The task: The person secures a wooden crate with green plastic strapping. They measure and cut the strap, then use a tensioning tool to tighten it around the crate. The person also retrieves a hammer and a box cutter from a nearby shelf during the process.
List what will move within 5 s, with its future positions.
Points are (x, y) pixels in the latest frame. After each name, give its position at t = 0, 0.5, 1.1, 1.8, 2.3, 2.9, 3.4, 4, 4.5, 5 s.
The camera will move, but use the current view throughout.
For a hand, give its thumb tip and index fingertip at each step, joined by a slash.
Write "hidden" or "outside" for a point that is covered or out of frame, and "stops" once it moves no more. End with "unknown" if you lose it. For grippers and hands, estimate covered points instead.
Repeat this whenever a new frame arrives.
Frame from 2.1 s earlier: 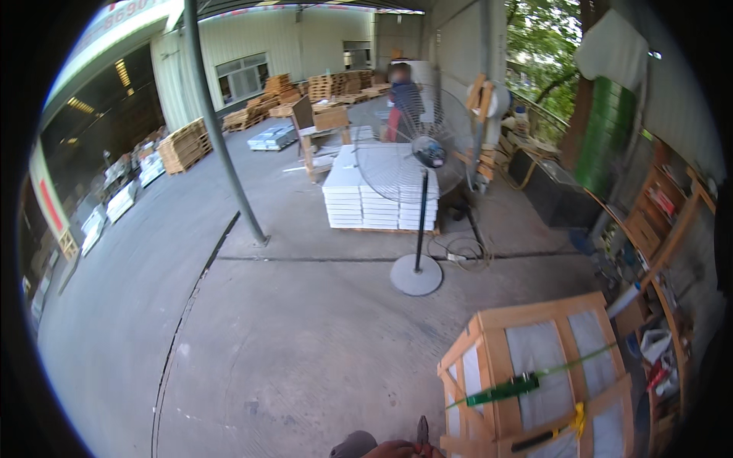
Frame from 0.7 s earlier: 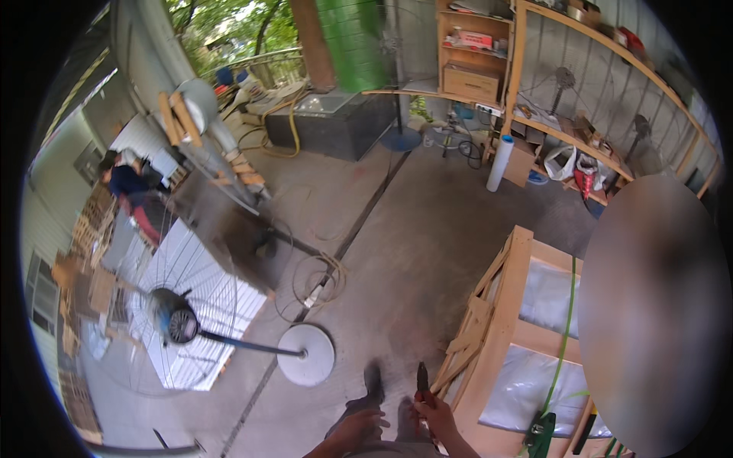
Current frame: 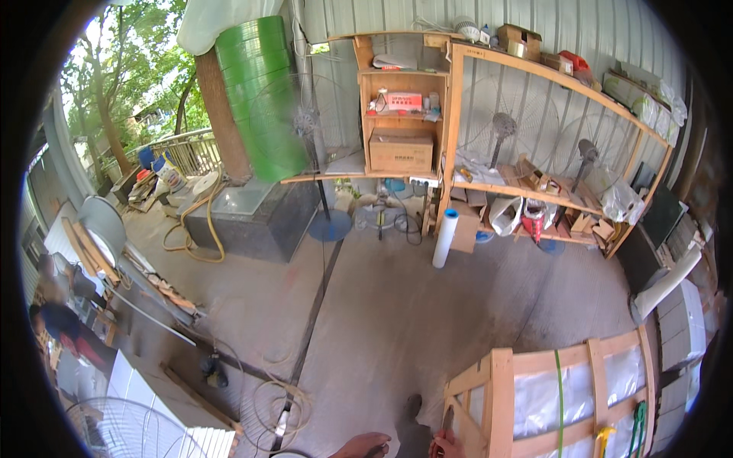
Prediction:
red-handled pliers: (447, 429) (443, 288) (421, 206) hidden hidden hidden hidden (408, 149) (402, 149) hidden
brown cardboard box: (401, 152) (401, 152) (401, 152) (401, 152) hidden hidden hidden (392, 135) stops
left hand: (384, 438)/(390, 439) (390, 310)/(396, 312) (367, 224)/(369, 227) (362, 191)/(364, 193) stops
right hand: (439, 437)/(437, 443) (441, 293)/(441, 302) (417, 208)/(417, 213) (417, 145)/(418, 144) unknown

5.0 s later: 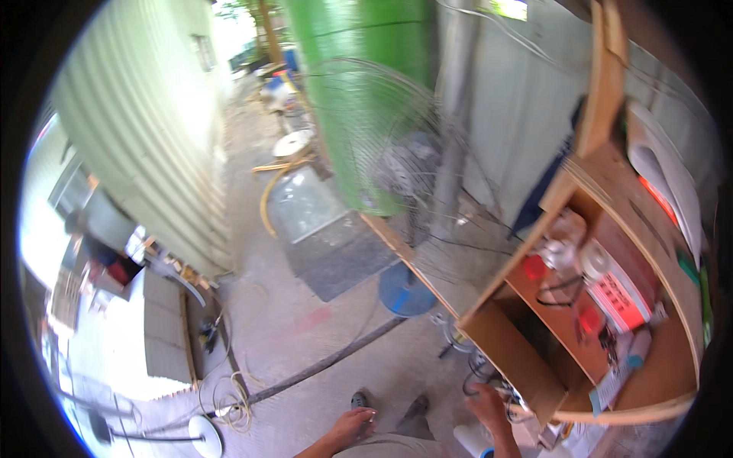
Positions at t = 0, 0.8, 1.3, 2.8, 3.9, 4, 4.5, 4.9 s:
left hand: (371, 413)/(376, 414) (364, 427)/(373, 426) (303, 454)/(310, 454) outside unknown
right hand: (475, 396)/(480, 383) (475, 363)/(484, 349) outside/(304, 448) outside unknown

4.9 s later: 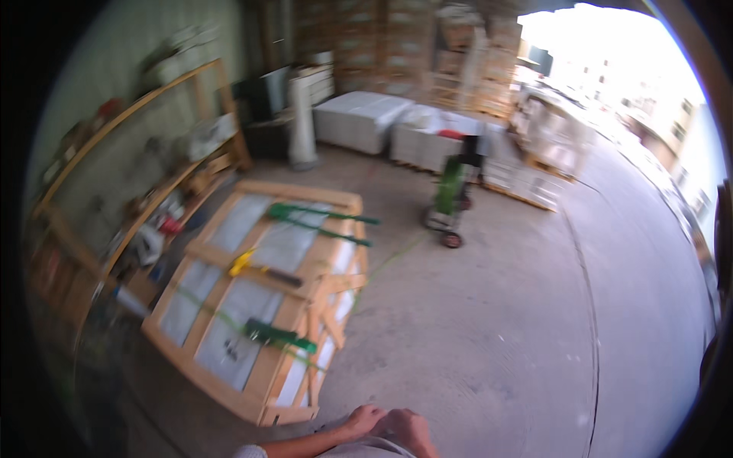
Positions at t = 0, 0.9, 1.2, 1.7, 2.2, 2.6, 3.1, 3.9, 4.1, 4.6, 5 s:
long-handled green strap crimper: (309, 220) (309, 220) (309, 220) (309, 220) (309, 220) (309, 220) (309, 220) (306, 197) (278, 187) (200, 267) (203, 309)
small metal strap seals: (309, 424) (240, 347) (235, 355) stops
left hand: (380, 412)/(378, 418) (245, 338)/(252, 339) (251, 336)/(259, 339) (252, 335)/(260, 337) (251, 334)/(260, 337) (252, 335)/(263, 341) (232, 340)/(240, 342) (210, 324)/(220, 326) (205, 325)/(215, 327) (169, 291)/(170, 289) (158, 313)/(164, 324)
right hand: (387, 421)/(390, 417) (270, 312)/(276, 312) (250, 316)/(256, 315) (249, 327)/(255, 326) (245, 327)/(251, 326) (257, 335)/(263, 335) (286, 278)/(287, 281) (341, 172)/(339, 183) (284, 140)/(291, 150) (191, 171)/(203, 177) (195, 251)/(202, 255)

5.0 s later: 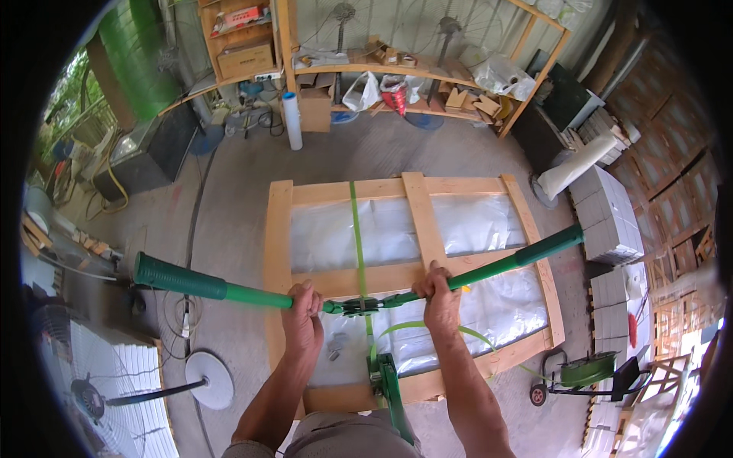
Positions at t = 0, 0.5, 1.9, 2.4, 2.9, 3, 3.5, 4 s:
long-handled green strap crimper: (362, 306) (376, 328) (374, 334) (374, 336) (369, 346) (367, 344) (373, 346) (367, 353)
left hand: (305, 284)/(300, 306) (284, 301)/(290, 323) (215, 325)/(229, 333) (156, 327)/(171, 340) (147, 339)/(169, 362) (152, 336)/(175, 365) (213, 426)/(202, 419) outside
right hand: (435, 267)/(437, 285) (472, 282)/(468, 296) (469, 296)/(464, 309) (524, 275)/(520, 287) (542, 277)/(538, 288) (575, 269)/(565, 275) (602, 284)/(593, 298) (607, 335)/(593, 351)

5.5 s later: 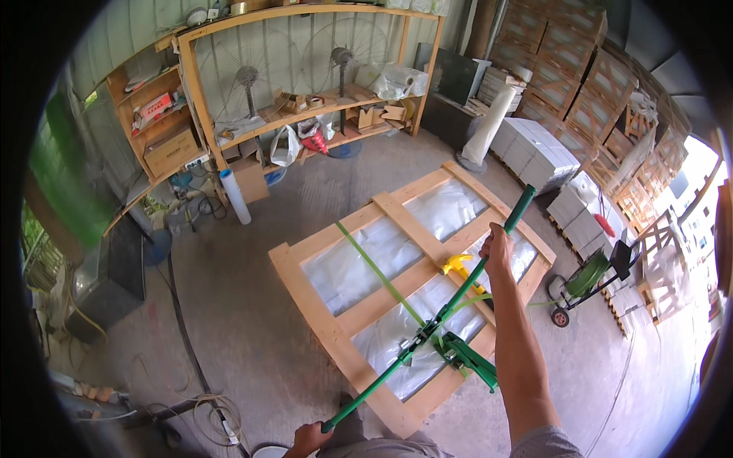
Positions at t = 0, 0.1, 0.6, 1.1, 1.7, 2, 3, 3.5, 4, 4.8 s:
long-handled green strap crimper: (427, 331) (424, 331) (425, 333) (382, 305) (379, 313) (374, 320) stops
green strap tensioner: (467, 357) (467, 357) (467, 357) (467, 357) (466, 356) (455, 356) (445, 355) (441, 357) (473, 330) (499, 370)
short green strap piece: hidden hidden hidden hidden hidden hidden hidden hidden (473, 285) (560, 361)
left hand: (334, 433)/(323, 433) (335, 436)/(324, 437) (325, 421)/(318, 420) (360, 411)/(352, 420) (378, 415)/(361, 418) (409, 414)/(400, 418) (472, 371)/(468, 375) (469, 369)/(467, 371) (496, 334)/(509, 329) (492, 399)/(484, 399)
right hand: (493, 224)/(497, 238) (482, 231)/(485, 245) (501, 229)/(510, 247) (316, 352)/(314, 344) (487, 374)/(497, 367) (472, 381)/(478, 378) (476, 372)/(476, 374) (471, 373)/(471, 373) (498, 339)/(500, 339) (533, 390)/(535, 392)

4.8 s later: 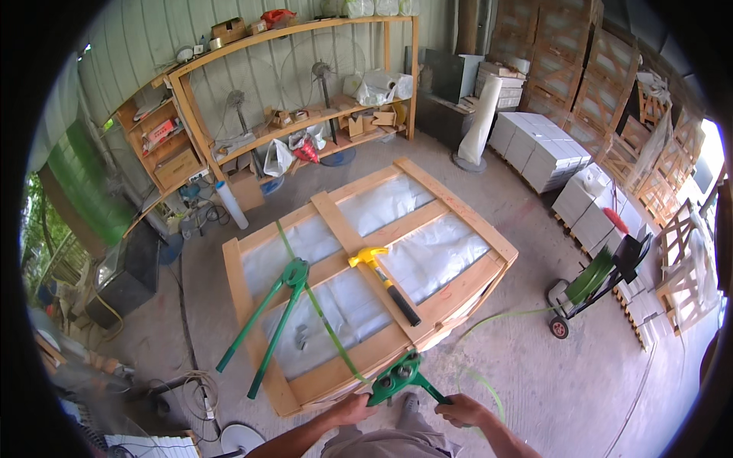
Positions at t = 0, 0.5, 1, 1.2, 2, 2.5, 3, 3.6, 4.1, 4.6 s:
green strap tensioner: (397, 377) (391, 373) (390, 369) (383, 363) (352, 331) stops
short green strap piece: (483, 384) (448, 401) (459, 401) (406, 389) (422, 370) (419, 419) (413, 418) (406, 417) (396, 455) (375, 437)
left hand: (379, 407)/(374, 405) (376, 404)/(369, 404) (383, 400)/(375, 401) (382, 396)/(378, 403) (390, 372)/(385, 364) (415, 381)/(418, 383) (442, 408)/(443, 412) (397, 437)/(408, 446) outside (362, 420)/(373, 421)
right hand: (433, 411)/(439, 414) (441, 368)/(446, 364) (395, 419)/(396, 415) (408, 397)/(410, 397) (423, 390)/(412, 398) (439, 390)/(439, 382) (434, 393)/(428, 388) (411, 392)/(412, 401) (388, 440)/(395, 454) outside

